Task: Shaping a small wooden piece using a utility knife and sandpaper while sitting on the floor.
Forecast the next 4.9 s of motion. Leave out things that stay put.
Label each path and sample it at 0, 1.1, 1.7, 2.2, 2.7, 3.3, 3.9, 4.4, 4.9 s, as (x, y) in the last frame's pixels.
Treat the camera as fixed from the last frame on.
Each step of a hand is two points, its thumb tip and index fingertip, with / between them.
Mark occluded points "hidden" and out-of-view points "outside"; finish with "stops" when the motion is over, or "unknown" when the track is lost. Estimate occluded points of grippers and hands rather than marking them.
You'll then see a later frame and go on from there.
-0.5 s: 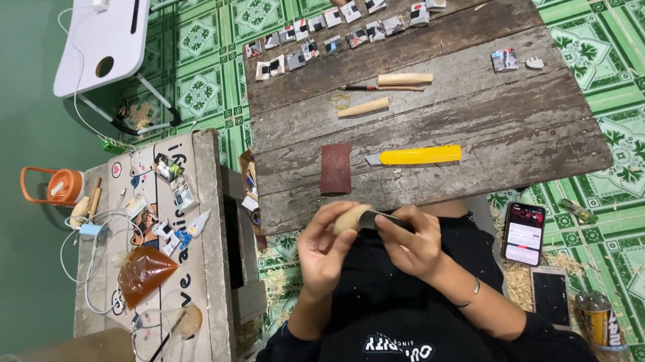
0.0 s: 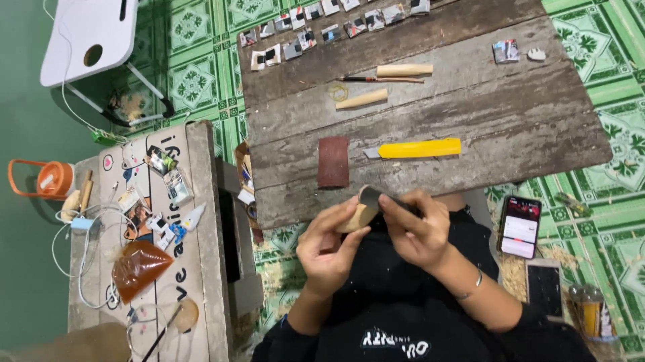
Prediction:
small oval carved wooden piece: (356, 215) (358, 223) (354, 221) (351, 223) (353, 220) (357, 223) (357, 228) (353, 221) (351, 225)
dark folded sandpaper strip: (383, 202) (382, 213) (376, 212) (377, 216) (375, 220) (393, 212) (386, 217) (383, 206) (384, 215)
left hand: (369, 236)/(352, 214) (364, 238)/(351, 226) (358, 233)/(351, 222) (355, 239)/(343, 230) (357, 241)/(342, 233) (361, 236)/(351, 222) (360, 247)/(348, 221) (363, 239)/(351, 212) (359, 239)/(348, 214)
right hand: (397, 217)/(381, 209) (388, 226)/(383, 215) (386, 224)/(378, 212) (390, 225)/(380, 212) (392, 229)/(381, 213) (405, 225)/(403, 209) (399, 229)/(394, 212) (393, 220)/(391, 205) (392, 247)/(387, 216)

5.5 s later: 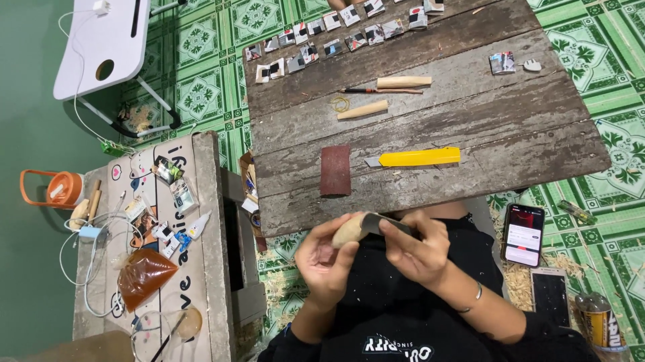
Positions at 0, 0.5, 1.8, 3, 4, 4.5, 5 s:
small oval carved wooden piece: (349, 229) (350, 223) (338, 216) (321, 211) (322, 213) (327, 212) (330, 209)
dark folded sandpaper strip: (382, 224) (377, 228) (374, 211) (579, 222) (556, 212) (572, 234) (560, 242)
left hand: (356, 244)/(346, 221) (355, 232)/(358, 217) (351, 227)/(344, 212) (320, 223)/(311, 204) (321, 224)/(314, 206) (324, 223)/(317, 206) (330, 221)/(323, 203)
right hand: (389, 229)/(384, 224) (382, 233)/(376, 224) (380, 222)/(375, 209) (549, 218)/(563, 233) (532, 209)/(541, 223) (555, 233)/(557, 239) (542, 247)/(541, 242)

